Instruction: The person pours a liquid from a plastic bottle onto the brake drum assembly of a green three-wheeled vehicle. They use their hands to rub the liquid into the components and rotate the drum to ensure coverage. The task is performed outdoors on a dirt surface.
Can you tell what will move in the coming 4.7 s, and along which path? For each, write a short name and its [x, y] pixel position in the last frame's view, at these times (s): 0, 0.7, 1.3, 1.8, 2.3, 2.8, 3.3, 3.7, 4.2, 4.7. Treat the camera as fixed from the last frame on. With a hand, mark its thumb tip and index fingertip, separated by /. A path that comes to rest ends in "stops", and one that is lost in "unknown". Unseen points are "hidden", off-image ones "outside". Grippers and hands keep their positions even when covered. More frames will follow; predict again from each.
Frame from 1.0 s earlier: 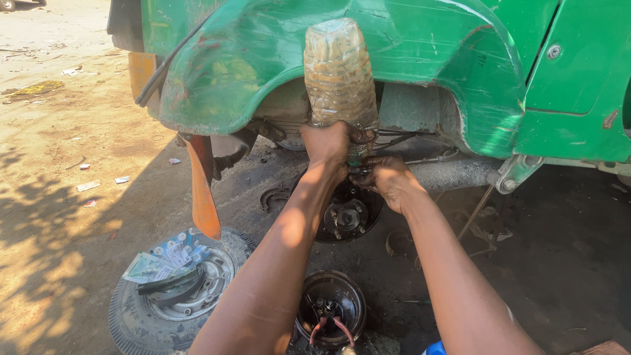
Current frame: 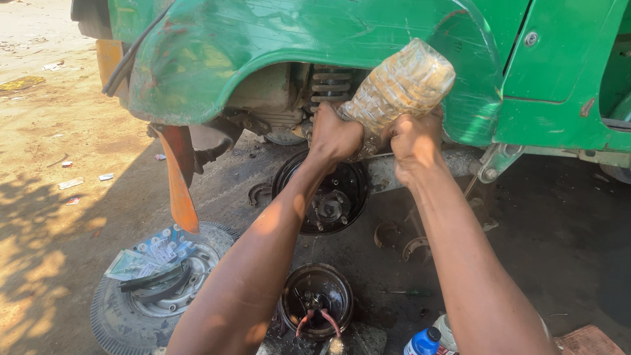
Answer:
crumpled clear plastic bottle with green cap: [390, 99] [401, 111] [384, 121] [367, 119] [402, 120] [429, 162] [449, 195] [433, 220] [378, 267] [340, 279]
left hand: [360, 123]/[354, 114] [380, 131]/[362, 118] [354, 161]/[345, 134] [344, 162]/[342, 139] [385, 140]/[358, 133] [398, 176]/[387, 166] [426, 207]/[413, 201] [409, 226]/[403, 216] [367, 277]/[358, 266] [340, 283]/[345, 265]
right hand: [391, 119]/[391, 87] [422, 108]/[422, 96] [405, 113]/[410, 101] [388, 110]/[392, 97] [424, 114]/[426, 101] [459, 153]/[443, 142] [468, 178]/[461, 181] [446, 213]/[442, 209] [381, 272]/[381, 255] [335, 293]/[335, 287]

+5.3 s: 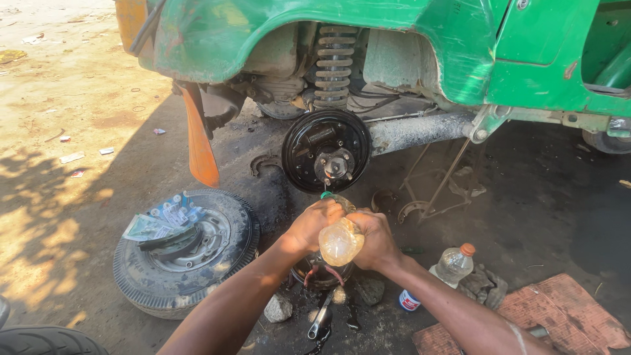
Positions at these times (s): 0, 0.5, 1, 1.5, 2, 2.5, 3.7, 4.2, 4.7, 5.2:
crumpled clear plastic bottle with green cap: [339, 233] [323, 181] [322, 103] [321, 74] [364, 70] [385, 78] [382, 79] [392, 77] [367, 75] [370, 76]
left hand: [341, 232]/[339, 222] [324, 193]/[318, 177] [323, 123]/[305, 114] [330, 95]/[316, 87] [372, 98]/[357, 86] [392, 105]/[378, 92] [395, 103]/[385, 93] [383, 98]/[366, 91] [359, 103]/[340, 94] [367, 99]/[355, 96]
right hand: [334, 240]/[340, 231] [323, 176]/[324, 168] [328, 94]/[325, 96] [324, 60]/[323, 61] [370, 55]/[367, 63] [403, 62]/[394, 57] [396, 74]/[390, 68] [399, 77]/[398, 61] [377, 72]/[368, 73] [378, 71]/[372, 77]

